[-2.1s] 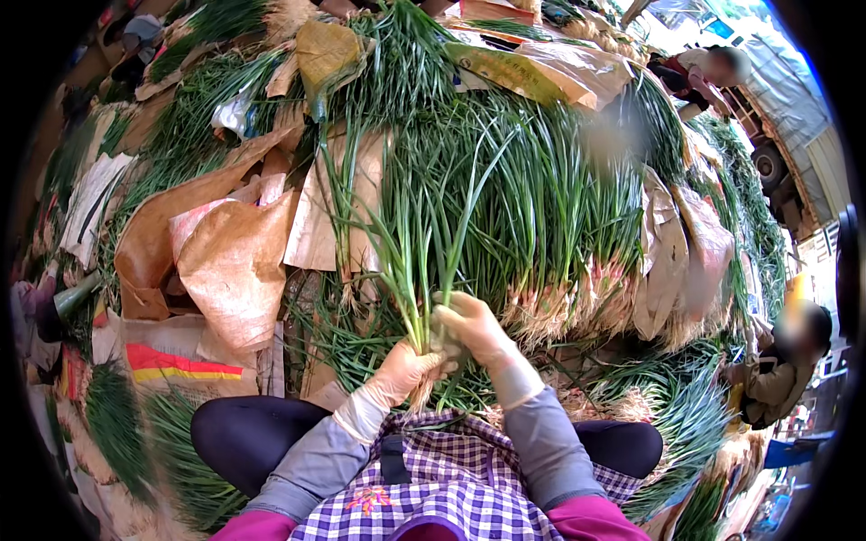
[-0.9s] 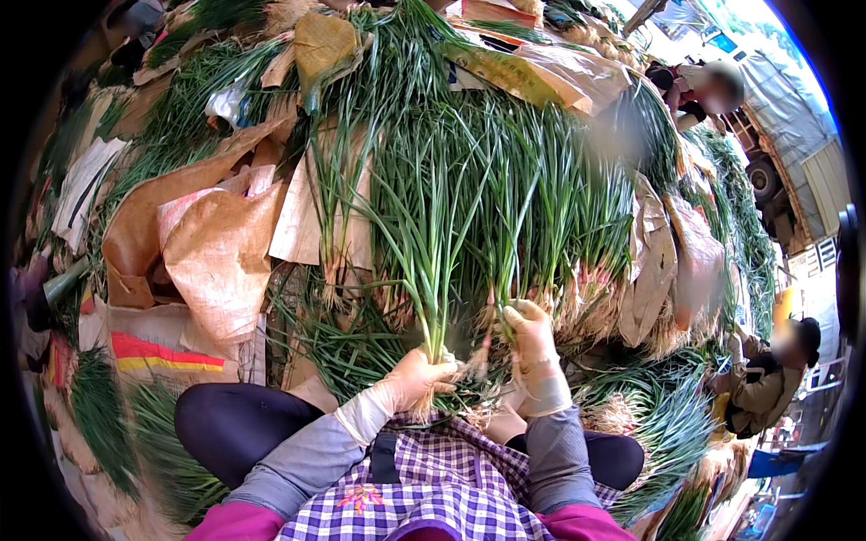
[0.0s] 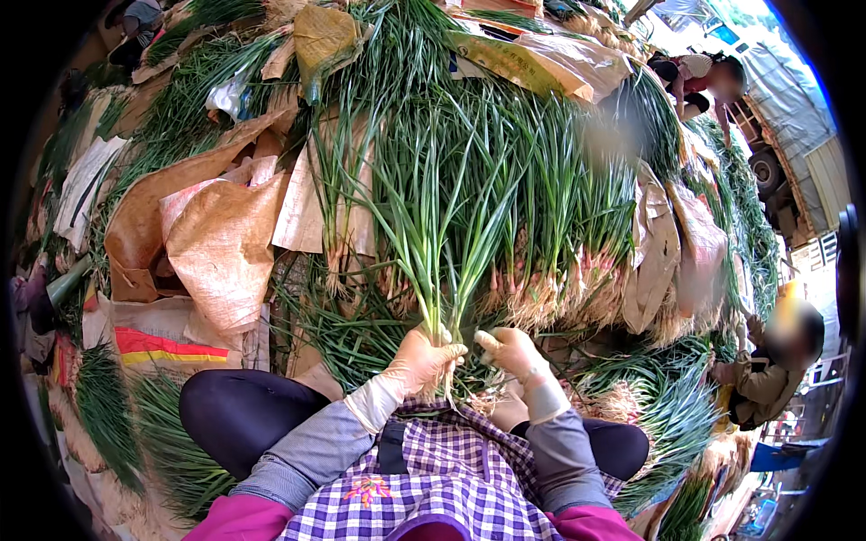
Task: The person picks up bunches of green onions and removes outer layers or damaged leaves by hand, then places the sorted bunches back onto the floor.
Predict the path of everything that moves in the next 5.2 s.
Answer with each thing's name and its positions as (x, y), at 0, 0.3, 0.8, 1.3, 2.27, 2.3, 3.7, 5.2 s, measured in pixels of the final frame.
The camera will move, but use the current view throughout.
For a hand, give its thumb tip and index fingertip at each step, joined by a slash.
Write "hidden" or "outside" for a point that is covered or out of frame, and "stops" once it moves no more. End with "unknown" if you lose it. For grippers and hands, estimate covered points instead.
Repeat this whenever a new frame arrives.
large bunch of green onions: (433, 270) (439, 272) (439, 273) (431, 257) (422, 261) stops
left hand: (463, 348)/(456, 345) (461, 342)/(456, 340) (447, 353)/(442, 344) (452, 357)/(451, 348) (451, 336)/(457, 339) (451, 335)/(457, 339) (444, 333)/(450, 311) (447, 342)/(451, 329)
right hand: (477, 336)/(486, 346) (469, 312)/(466, 317) (476, 294)/(484, 288) (437, 262)/(431, 260) (465, 309)/(464, 315) (456, 313)/(457, 321) (531, 263)/(537, 263) (563, 251)/(565, 246)

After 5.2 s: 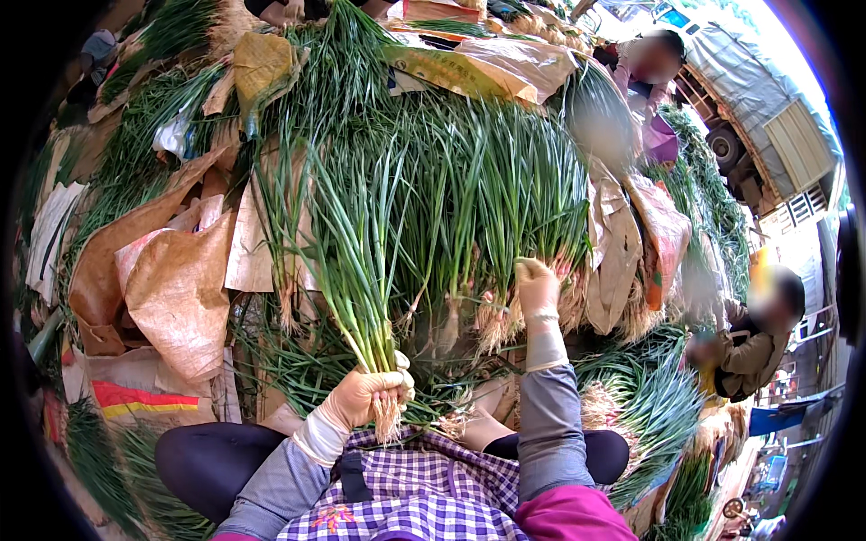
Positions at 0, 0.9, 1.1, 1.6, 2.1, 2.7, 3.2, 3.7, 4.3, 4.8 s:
large bunch of green onions: (363, 298) (373, 298) (372, 299) (376, 302) (328, 283) (308, 286) (295, 287) (295, 289) (309, 285) (352, 310)
single long green onion: hidden hidden hidden hidden hidden (518, 217) (443, 222) (506, 226) stops
left hand: (399, 379)/(401, 364) (396, 378)/(401, 360) (394, 369)/(410, 347) (410, 379)/(415, 368) (354, 361)/(356, 338) (334, 358)/(336, 342) (315, 383)/(320, 362) (320, 380)/(322, 357) (337, 389)/(338, 372) (387, 385)/(398, 370)
right hand: (515, 265)/(517, 259) (439, 347)/(457, 346) (511, 279)/(516, 276) (426, 326)/(424, 333) (427, 270)/(474, 241) (499, 252)/(506, 243) (448, 271)/(460, 241) (454, 264)/(449, 260) (479, 280)/(502, 265) (435, 332)/(432, 333)

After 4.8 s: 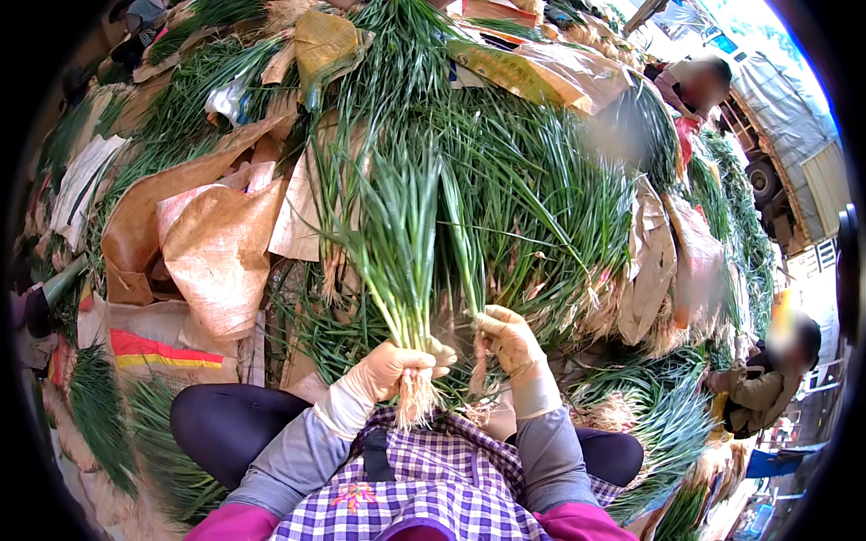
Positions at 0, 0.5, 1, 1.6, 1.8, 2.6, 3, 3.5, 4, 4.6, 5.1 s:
large bunch of green onions: (403, 284) (400, 281) (389, 288) (394, 286) (390, 280) (225, 242) (312, 259) (367, 267) (375, 267) (393, 278) (387, 274)
left hand: (429, 360)/(440, 347) (423, 357)/(425, 344) (412, 359)/(415, 346) (411, 355)/(415, 344) (408, 359)/(414, 349) (307, 355)/(296, 327) (353, 344)/(356, 322) (390, 341)/(395, 326) (394, 347)/(416, 318) (416, 351)/(421, 343) (405, 338)/(408, 339)
right hand: (479, 316)/(475, 316) (483, 301)/(488, 298) (458, 293)/(448, 304) (435, 304)/(433, 315) (443, 347)/(458, 351) (386, 193)/(395, 188) (425, 231)/(423, 235) (435, 287)/(430, 300) (468, 283)/(469, 282) (423, 321)/(424, 328) (439, 362)/(451, 364)

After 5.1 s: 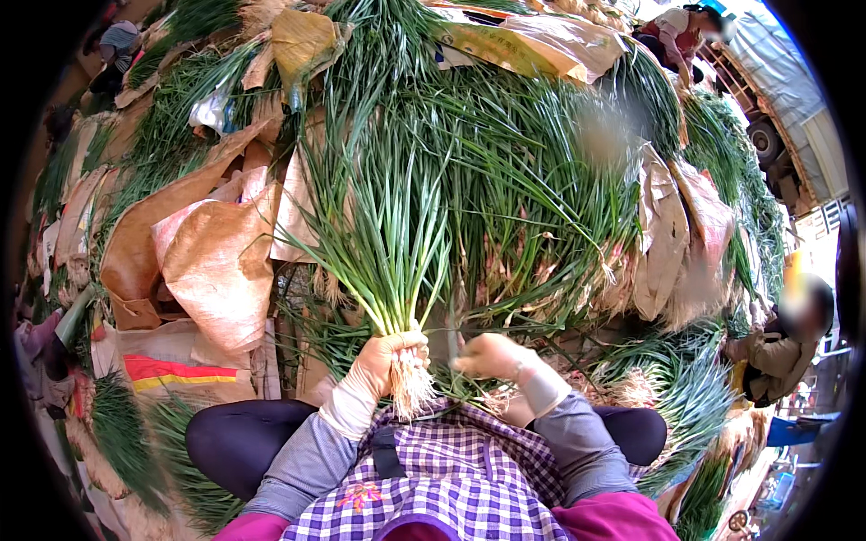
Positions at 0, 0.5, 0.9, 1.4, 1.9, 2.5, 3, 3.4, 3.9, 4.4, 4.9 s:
large bunch of green onions: (392, 270) (367, 262) (371, 262) (400, 274) (379, 267) (391, 267) (388, 267) (382, 270) (326, 272) (106, 328) (92, 491)
single green onion with pink bulb: hidden hidden hidden hidden hidden hidden hidden hidden (504, 269) (335, 183) hidden
left hand: (417, 336)/(420, 336) (398, 327)/(410, 321) (395, 338)/(409, 298) (427, 354)/(434, 349) (398, 336)/(408, 325) (424, 351)/(430, 341) (408, 340)/(417, 329) (400, 337)/(415, 324) (363, 337)/(376, 320) (154, 456)/(141, 401) unknown
right hand: (455, 356)/(468, 356) (463, 392)/(465, 386) (471, 285)/(478, 279) (453, 316)/(450, 320) (446, 289)/(454, 288) (441, 307)/(438, 309) (460, 283)/(460, 290) (423, 286)/(410, 292) (510, 250)/(489, 246) (353, 193)/(359, 186) (460, 285)/(457, 286)

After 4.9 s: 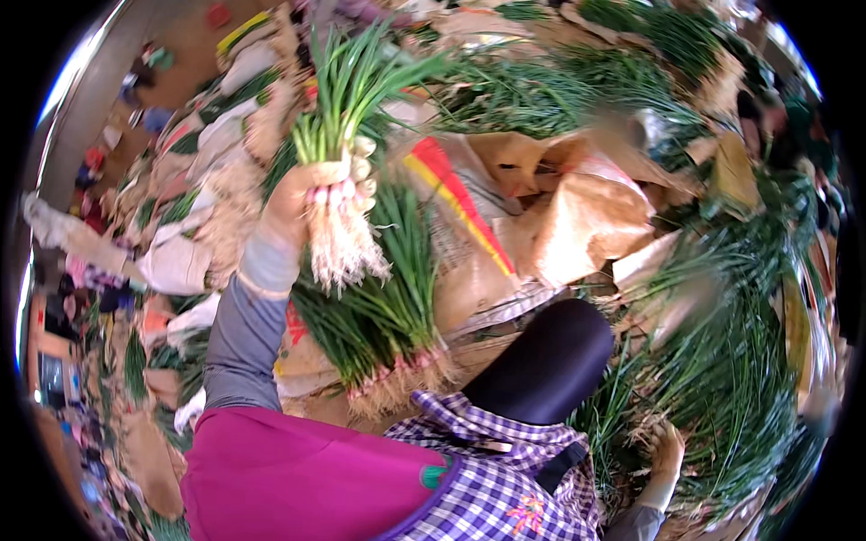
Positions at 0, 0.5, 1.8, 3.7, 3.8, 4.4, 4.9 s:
large bunch of green onions: (336, 135) (363, 290) (419, 237) stops
small bunch of green onions: hidden hidden hidden (723, 432) (723, 433) (693, 404) (659, 364)
left hand: (335, 170)/(370, 147) (404, 347)/(406, 346) (396, 296)/(391, 299) (558, 426)/(571, 419) (564, 424)/(576, 416) (640, 437)/(634, 444) (638, 395)/(639, 400)
right hand: (671, 422)/(664, 420) (654, 444)/(646, 442) (627, 456)/(623, 456) (693, 445)/(695, 441) (694, 446)/(695, 441) (651, 432)/(646, 426) (676, 423)/(678, 426)

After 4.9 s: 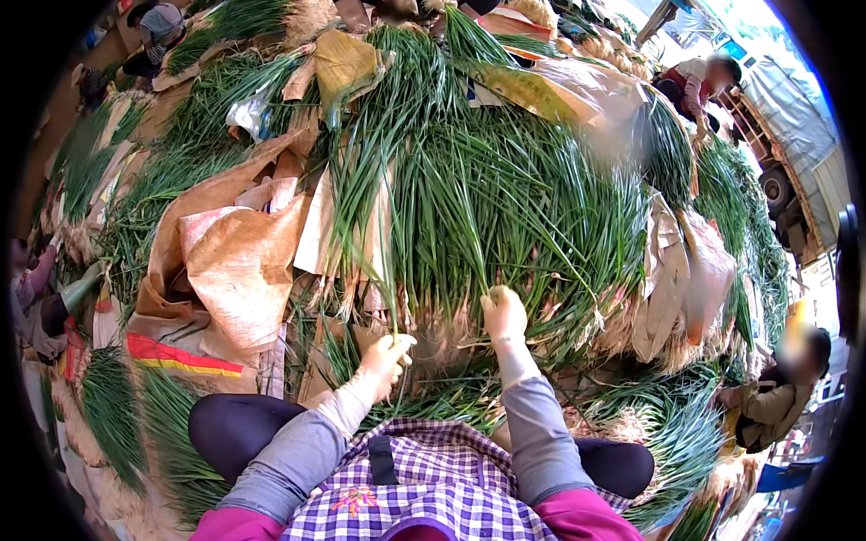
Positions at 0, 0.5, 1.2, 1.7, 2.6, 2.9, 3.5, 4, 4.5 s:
small bunch of green onions: (391, 298) (407, 292) (349, 275) (348, 273) (368, 278) (383, 291) (352, 282) (346, 278) (343, 279)
left hand: (403, 340)/(412, 340) (427, 343)/(431, 344) (362, 315)/(371, 313) (371, 316)/(379, 312) (383, 323)/(386, 324) (408, 337)/(416, 340) (375, 323)/(380, 323) (375, 318)/(382, 315) (376, 317)/(383, 315)
right hand: (484, 299)/(491, 295) (439, 325)/(439, 320) (410, 297)/(420, 300) (431, 379)/(436, 375) (427, 343)/(436, 342) (468, 289)/(477, 283) (435, 323)/(449, 306) (499, 261)/(500, 259) (438, 303)/(444, 302)

